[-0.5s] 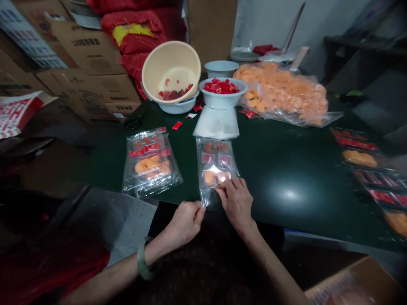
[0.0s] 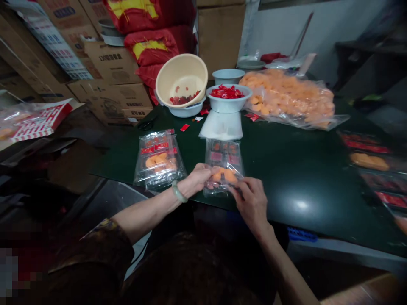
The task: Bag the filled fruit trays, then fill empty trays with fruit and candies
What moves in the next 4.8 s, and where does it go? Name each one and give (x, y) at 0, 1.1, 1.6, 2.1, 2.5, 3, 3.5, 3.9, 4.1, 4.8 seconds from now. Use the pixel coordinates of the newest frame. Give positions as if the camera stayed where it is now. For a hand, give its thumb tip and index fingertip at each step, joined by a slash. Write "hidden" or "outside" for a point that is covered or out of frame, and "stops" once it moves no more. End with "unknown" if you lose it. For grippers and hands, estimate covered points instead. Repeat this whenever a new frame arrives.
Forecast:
filled fruit and candy tray: (224, 164) hidden (166, 157) stops
clear plastic bag: (224, 166) hidden (166, 158) stops
filled fruit and candy tray: (364, 152) (364, 152) (318, 156) (275, 159) (271, 166) (254, 171) (237, 168) (238, 167) (233, 160) (232, 149)
right hand: (235, 185)/(237, 188) (340, 164)/(334, 161) unknown

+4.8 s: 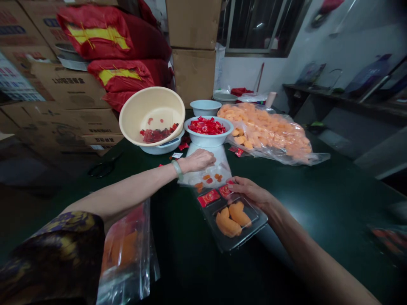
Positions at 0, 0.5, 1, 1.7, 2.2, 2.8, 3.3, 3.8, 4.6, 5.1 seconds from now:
filled fruit and candy tray: (225, 206) (226, 197) (230, 227) (228, 213) (222, 206) (224, 192) (217, 192) (220, 208) outside (233, 287)
clear plastic bag: (206, 167) (205, 165) (208, 167) (208, 168) (208, 166) (207, 163) (208, 162) (211, 170) outside (230, 278)
left hand: (213, 164)/(209, 167) (212, 157)/(207, 162) (213, 171)/(210, 173) (215, 171)/(211, 172) (222, 163)/(215, 167) (215, 166)/(213, 169) (195, 164)/(191, 169) (193, 187)/(192, 190) outside outside
right hand: (227, 187)/(230, 184) (230, 182)/(230, 169) (230, 205)/(223, 187) (227, 194)/(225, 178) (223, 188)/(225, 173) (229, 179)/(228, 166) (224, 180)/(224, 168) (229, 195)/(234, 184) unknown

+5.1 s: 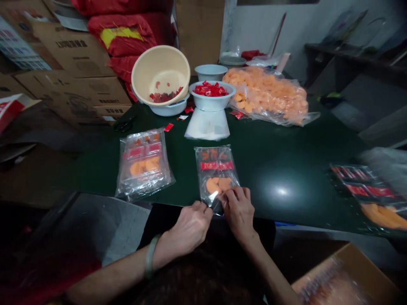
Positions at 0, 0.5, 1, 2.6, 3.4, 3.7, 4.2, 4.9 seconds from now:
filled fruit and candy tray: (217, 173) (224, 173) (225, 177) (225, 166) (225, 151) (221, 147) (221, 141) (238, 177)
clear plastic bag: (217, 176) (224, 177) (225, 180) (225, 166) (225, 151) (220, 147) (218, 141) (238, 182)
left hand: (209, 216)/(206, 224) (222, 184)/(213, 192) (222, 197)/(220, 200) (216, 181)/(224, 171) unknown
right hand: (224, 193)/(225, 197) (234, 202)/(233, 208) (232, 198)/(227, 194) (253, 160)/(233, 164) (223, 186)/(219, 184) (238, 184)/(235, 180) (239, 187)/(239, 176) (244, 231)/(232, 227)

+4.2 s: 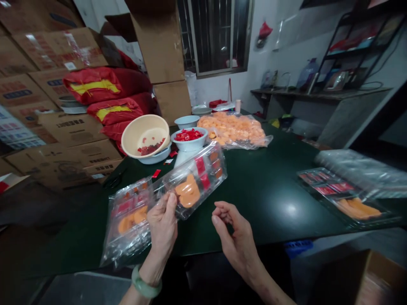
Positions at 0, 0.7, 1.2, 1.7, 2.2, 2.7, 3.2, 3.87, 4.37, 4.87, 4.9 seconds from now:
filled fruit and candy tray: (196, 180) (222, 207) (222, 208) (221, 207) (220, 212) (214, 212) (212, 214) (226, 224) (213, 212) (220, 220) (221, 220)
clear plastic bag: (194, 180) (224, 213) (223, 212) (222, 211) (221, 216) (215, 215) (215, 219) (227, 225) (211, 211) (217, 223) (219, 223)
left hand: (174, 196)/(177, 192) (224, 242)/(227, 240) (234, 244)/(237, 248) (236, 251)/(239, 252) (240, 267)/(247, 270) (234, 273)/(238, 270) (213, 233)/(223, 224) (227, 243)/(217, 218) (224, 247)/(216, 225) (212, 230)/(215, 222) (213, 229)/(215, 223)
right hand: (217, 217)/(215, 207) (238, 265)/(228, 265) (239, 246)/(235, 227) (236, 248)/(232, 232) (255, 232)/(235, 221) (237, 234)/(230, 227) (235, 235)/(225, 227) unknown

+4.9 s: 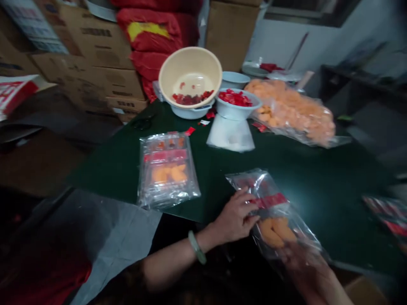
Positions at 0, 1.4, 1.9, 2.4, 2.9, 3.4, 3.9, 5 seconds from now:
filled fruit and candy tray: (269, 212) (280, 277) (291, 288) (302, 299) outside outside outside outside
clear plastic bag: (272, 216) (235, 164) (262, 193) (279, 194) (274, 196) (287, 207) (281, 199) (293, 207)
left hand: (262, 219)/(264, 213) (316, 116)/(311, 122) (317, 186)/(310, 166) (258, 207)/(253, 211) (265, 218)/(263, 223) (281, 232)/(273, 232) (278, 227)/(271, 228) (299, 238)/(291, 242)
right hand: (293, 240)/(294, 232) (331, 304)/(300, 255) unknown

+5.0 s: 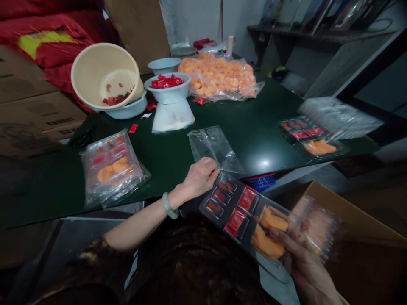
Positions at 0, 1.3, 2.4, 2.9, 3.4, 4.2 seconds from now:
filled fruit and candy tray: (111, 163) (111, 163) (111, 163) (111, 163) (106, 167) (175, 157)
clear plastic bag: (111, 166) (111, 166) (111, 166) (111, 166) (104, 170) (176, 161)
filled fruit and candy tray: (247, 217) (213, 183) (215, 149) (217, 148) (210, 138) (210, 138)
clear plastic bag: (215, 152) (197, 150) (218, 150) (220, 148) (185, 138) (185, 138)
left hand: (218, 171)/(217, 176) (201, 164)/(200, 167) (212, 154)/(213, 161) (218, 159)/(217, 166) (86, 179)/(81, 173) unknown
right hand: (272, 226)/(267, 205) (217, 202)/(211, 200) (214, 166)/(211, 165) (220, 166)/(222, 164) (142, 162)/(150, 159) (172, 154)/(179, 151)

